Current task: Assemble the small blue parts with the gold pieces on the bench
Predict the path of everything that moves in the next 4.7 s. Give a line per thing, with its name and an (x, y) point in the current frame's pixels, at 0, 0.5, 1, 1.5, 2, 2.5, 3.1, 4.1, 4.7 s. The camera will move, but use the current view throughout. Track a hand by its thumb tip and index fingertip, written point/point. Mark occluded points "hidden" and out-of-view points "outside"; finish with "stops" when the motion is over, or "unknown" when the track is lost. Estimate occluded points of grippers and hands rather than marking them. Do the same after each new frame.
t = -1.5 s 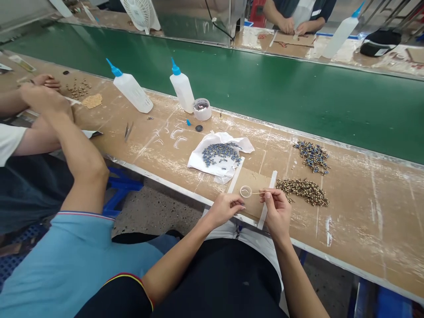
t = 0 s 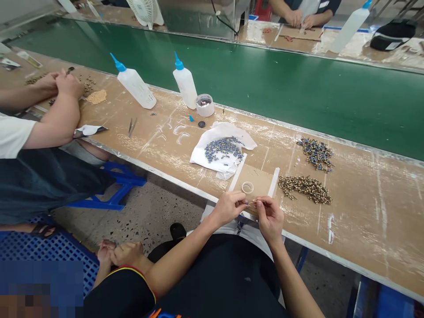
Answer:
thin wooden glue stick: (252, 202) (252, 186) hidden hidden hidden hidden hidden hidden hidden
small blue part: (247, 204) hidden hidden hidden (255, 199) (258, 195) (259, 201) (269, 199) (272, 204)
small gold piece: hidden hidden hidden (286, 195) (268, 199) (265, 195) (264, 200) (274, 199) (275, 203)
left hand: (248, 206)/(242, 209) (245, 203)/(240, 204) (241, 196)/(236, 196) (243, 193)/(237, 194) (256, 199)/(255, 199) (256, 197)/(259, 200) (256, 197)/(256, 205) (266, 200)/(265, 202) (266, 203)/(263, 210)
right hand: (258, 203)/(256, 202) (255, 187)/(253, 183) (295, 196)/(294, 195) (289, 197)/(288, 197) (273, 200)/(266, 195) (268, 198)/(266, 196) (265, 202)/(267, 208) (276, 203)/(275, 204) (277, 208)/(277, 208)

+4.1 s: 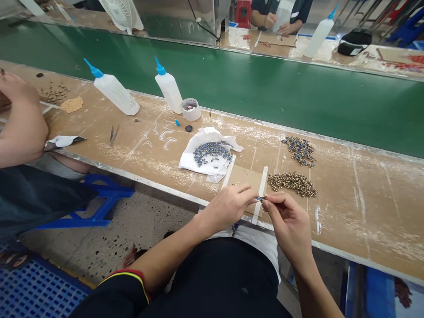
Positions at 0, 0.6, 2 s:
small blue part: (259, 199) (261, 203) (242, 219)
small gold piece: (264, 199) (265, 202) (245, 218)
left hand: (256, 200)/(256, 203) (256, 203)/(254, 211) (241, 220)/(239, 230)
right hand: (265, 203)/(265, 203) (267, 207)/(267, 207) (247, 222)/(246, 222)

